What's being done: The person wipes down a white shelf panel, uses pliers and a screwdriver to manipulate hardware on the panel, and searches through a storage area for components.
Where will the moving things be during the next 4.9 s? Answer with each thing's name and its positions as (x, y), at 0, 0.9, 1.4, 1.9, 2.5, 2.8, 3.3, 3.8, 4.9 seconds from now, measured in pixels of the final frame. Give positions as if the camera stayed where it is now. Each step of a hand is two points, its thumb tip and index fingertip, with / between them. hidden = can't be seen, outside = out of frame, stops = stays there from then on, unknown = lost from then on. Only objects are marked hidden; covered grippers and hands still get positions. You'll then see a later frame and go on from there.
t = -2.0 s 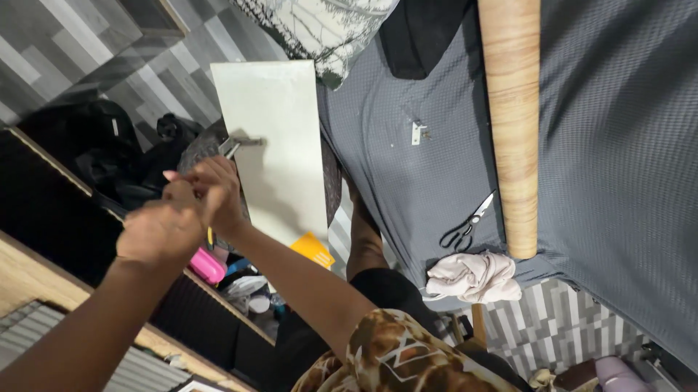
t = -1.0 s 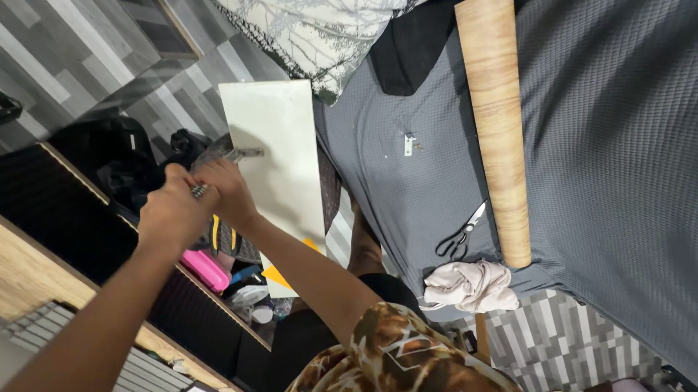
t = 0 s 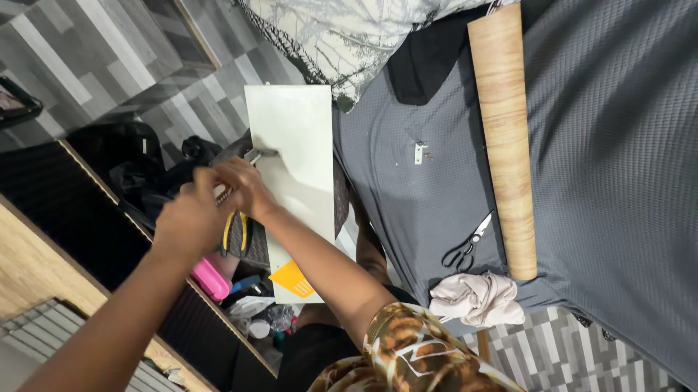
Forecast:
stars-and-stripes screwdriver: (225, 191) (225, 163) (223, 161) (220, 162) (231, 177) (217, 167) (216, 155) (212, 174) (222, 174)
left hand: (239, 199)/(207, 179) (211, 189)/(226, 157) (222, 154)/(188, 155) (222, 161)/(199, 162) (230, 193)/(215, 173) (230, 175)/(201, 160) (224, 162)/(185, 159) (200, 208)/(205, 174) (229, 193)/(201, 163)
right hand: (215, 186)/(210, 173) (218, 166)/(224, 158) (217, 162)/(215, 153) (216, 165)/(218, 157) (218, 176)/(216, 158) (214, 173)/(210, 155) (206, 165)/(211, 149) (205, 184)/(205, 169) (228, 188)/(225, 153)

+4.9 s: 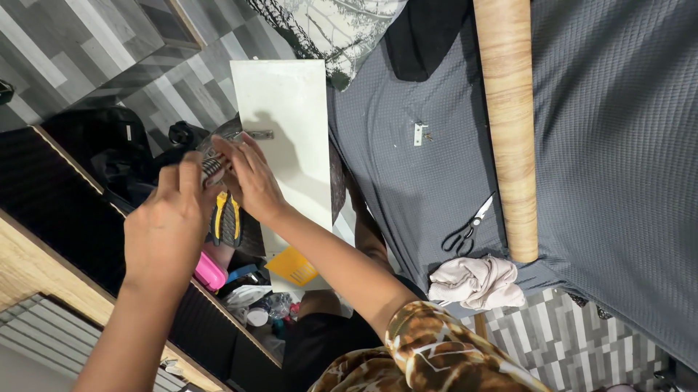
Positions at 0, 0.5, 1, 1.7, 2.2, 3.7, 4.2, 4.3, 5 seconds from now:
stars-and-stripes screwdriver: (216, 164) (218, 163) (202, 167) (239, 150) (246, 152) (237, 172) (249, 163) (252, 159) (256, 151)
white shelf panel: (290, 174) (287, 177) (299, 167) (294, 167) (294, 168) (296, 164) (297, 170) (295, 166) (295, 160)
left hand: (225, 185)/(193, 153) (211, 192)/(194, 163) (198, 197)/(175, 170) (234, 178)/(224, 149) (235, 184)/(233, 156) (236, 174)/(222, 171) (222, 187)/(238, 181) (235, 176)/(240, 177) (235, 175)/(245, 163)
right hand: (223, 178)/(219, 141) (252, 166)/(241, 136) (270, 128)/(269, 121) (280, 141)/(282, 120) (274, 140)/(277, 126) (261, 152)/(267, 155) (266, 149)/(265, 147) stops

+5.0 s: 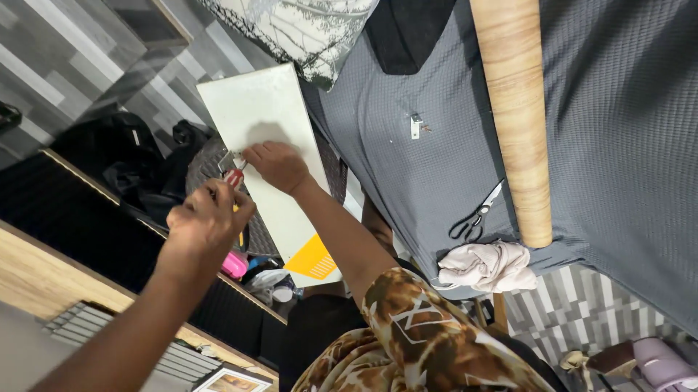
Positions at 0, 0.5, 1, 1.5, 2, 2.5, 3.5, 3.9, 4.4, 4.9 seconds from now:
stars-and-stripes screwdriver: (231, 181) (233, 192) (228, 191) (223, 198) (231, 184) (227, 195) (230, 178) (237, 172) (229, 190) (229, 179)
left hand: (214, 208)/(221, 195) (242, 202)/(223, 192) (218, 205)/(220, 205) (234, 202)/(210, 196) (216, 205)/(226, 203) (228, 212)/(218, 203) (245, 210)/(237, 178) (227, 189)/(226, 189) (246, 215)/(223, 187) (218, 197)/(223, 197)

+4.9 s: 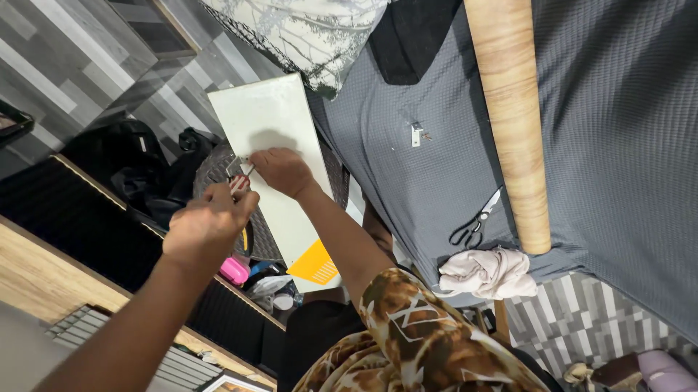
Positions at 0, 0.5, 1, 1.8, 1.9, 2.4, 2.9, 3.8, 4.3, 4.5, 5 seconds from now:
stars-and-stripes screwdriver: (238, 186) (238, 193) (240, 187) (221, 195) (224, 196) (222, 205) (227, 199) (221, 177) (226, 180) (227, 175) (226, 159)
white shelf panel: (284, 185) (289, 193) (300, 181) stops
left hand: (226, 203)/(230, 203) (223, 232)/(241, 204) (226, 209)/(232, 201) (189, 220)/(211, 201) (196, 216)/(212, 205) (220, 213)/(188, 197) (224, 223)/(203, 210) (224, 204)/(184, 177) (208, 184)/(180, 180) (223, 203)/(202, 178) (222, 171)/(189, 153)
right hand: (253, 165)/(257, 164) (252, 167)/(260, 168) (262, 175)/(261, 173) (241, 170)/(232, 176) (240, 164)/(232, 173) (245, 164)/(234, 170) (247, 157)/(239, 163) (243, 147)/(238, 150) (247, 141)/(239, 148) (245, 139)/(240, 147) (243, 131)/(235, 144)

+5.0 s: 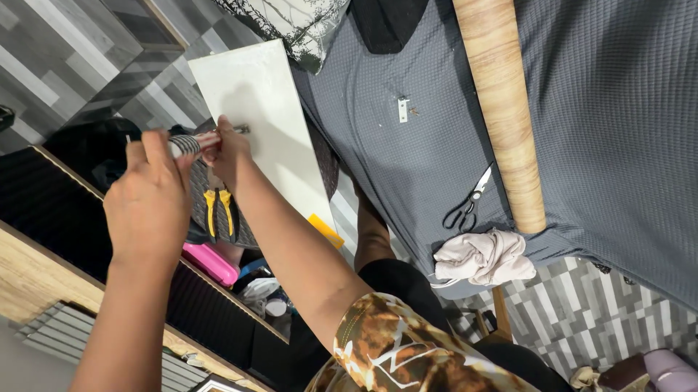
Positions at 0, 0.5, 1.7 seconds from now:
stars-and-stripes screwdriver: (201, 142) (201, 148) (122, 163)
white shelf panel: (274, 151) (274, 151) (226, 170)
left hand: (196, 154)/(159, 134) (183, 146)/(154, 136) (110, 168)/(76, 160)
right hand: (224, 121)/(216, 134) (223, 125)/(215, 139) (258, 128)/(251, 118)

